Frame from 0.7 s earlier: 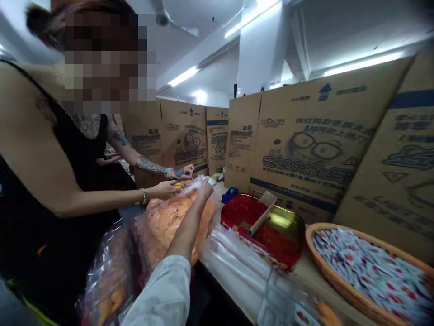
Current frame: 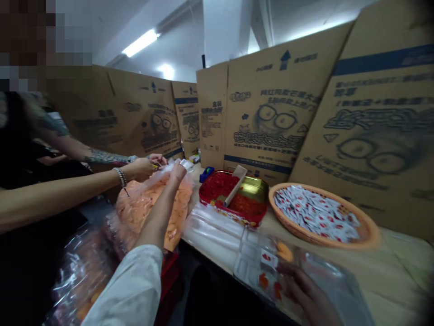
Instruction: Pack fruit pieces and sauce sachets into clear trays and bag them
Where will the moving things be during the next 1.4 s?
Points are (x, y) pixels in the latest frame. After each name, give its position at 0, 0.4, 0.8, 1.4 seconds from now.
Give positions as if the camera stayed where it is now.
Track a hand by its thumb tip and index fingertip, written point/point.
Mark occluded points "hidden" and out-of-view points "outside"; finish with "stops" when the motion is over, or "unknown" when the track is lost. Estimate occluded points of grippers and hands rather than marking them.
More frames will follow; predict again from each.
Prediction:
clear tray with fruit pieces and sachets: (270, 269) (270, 269) (289, 275) (292, 282)
left hand: (189, 173)/(188, 168) (207, 183)/(208, 177) (275, 318)/(279, 281) (255, 299)/(250, 266)
right hand: (283, 271)/(274, 267) (324, 306)/(313, 296) outside/(337, 315) outside/(345, 319)

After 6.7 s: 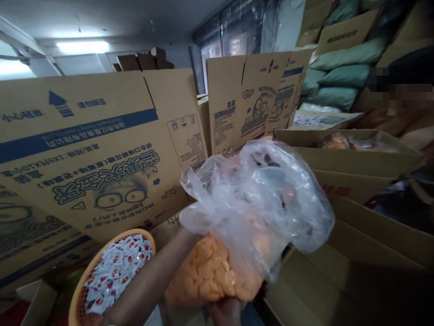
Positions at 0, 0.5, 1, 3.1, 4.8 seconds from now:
blue-white basin with a clear plastic bag: (281, 192) (281, 192) hidden (256, 187) (256, 187)

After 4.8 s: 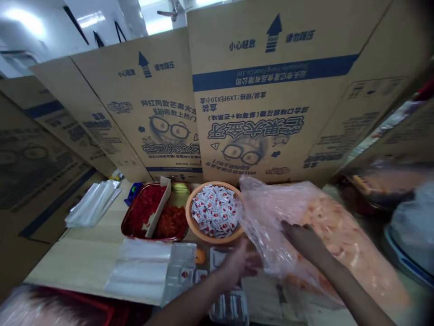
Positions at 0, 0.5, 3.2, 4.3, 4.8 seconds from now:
large plastic bag of orange fruit slices: hidden (314, 243) (297, 241) (320, 243) (316, 237)
left hand: (244, 240)/(256, 243) (273, 242)/(266, 240) (272, 192)/(265, 188) (276, 243)/(284, 244) (254, 250)/(270, 252)

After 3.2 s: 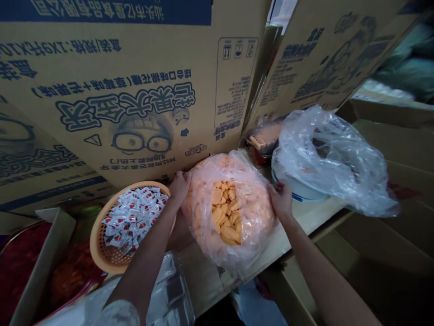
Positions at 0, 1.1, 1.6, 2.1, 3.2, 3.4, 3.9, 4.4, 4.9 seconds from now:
large plastic bag of orange fruit slices: (227, 208) (239, 203) (235, 200) (227, 196) stops
clear plastic tray lid: hidden hidden hidden hidden hidden hidden outside outside (124, 322)
handful of orange fruit slices: hidden hidden hidden (238, 250) outside outside outside outside outside
left hand: (190, 177)/(186, 174) (199, 231)/(206, 227) (178, 253)/(193, 245) outside outside outside outside outside outside

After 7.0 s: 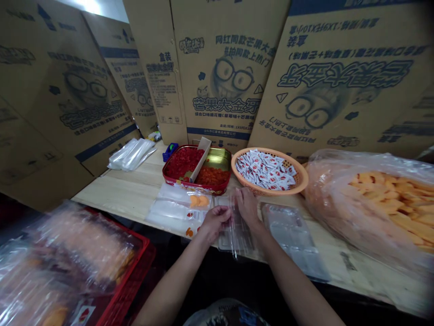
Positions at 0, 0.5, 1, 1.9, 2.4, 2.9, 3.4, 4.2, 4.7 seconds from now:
clear tray with fruit pieces and sachets: (197, 216) (197, 216) (197, 216) (197, 216) (197, 216) (197, 216) (199, 219) (234, 221) (244, 227)
clear plastic tray lid: (237, 225) (240, 226) (240, 225) (239, 225) (208, 220) (199, 216) (202, 217) (237, 218) (244, 223)
small clear packaging bag: (171, 208) (171, 208) (171, 208) (171, 208) (171, 208) (171, 208) (171, 208) (183, 209) (187, 201)
handful of orange fruit slices: (195, 201) (195, 201) (195, 201) (195, 201) (195, 201) (195, 201) (197, 201) (236, 193) (248, 197)
left hand: (232, 211)/(229, 210) (235, 211)/(232, 213) (232, 207)/(230, 210) (238, 214)/(231, 205) (214, 213)/(201, 198) (193, 210)/(182, 197) (196, 210)/(185, 197) (188, 201)/(191, 197) (184, 198)/(187, 198)
right hand: (238, 190)/(237, 196) (241, 186)/(238, 194) (240, 184)/(239, 193) (239, 185)/(239, 192) (230, 187)/(235, 190) (230, 191)/(233, 191) (210, 209)/(214, 211) (244, 207)/(242, 205) (254, 212)/(250, 207)

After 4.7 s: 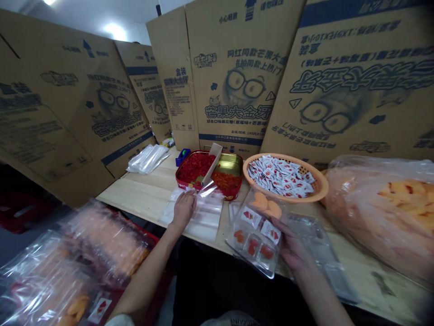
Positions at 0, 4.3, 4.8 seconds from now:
clear tray with fruit pieces and sachets: (258, 231) hidden (254, 220)
clear plastic tray lid: (258, 229) hidden (255, 219)
left hand: (197, 201)/(200, 201) (87, 62)/(102, 65) unknown
right hand: (268, 218)/(264, 214) (119, 61)/(120, 47) unknown

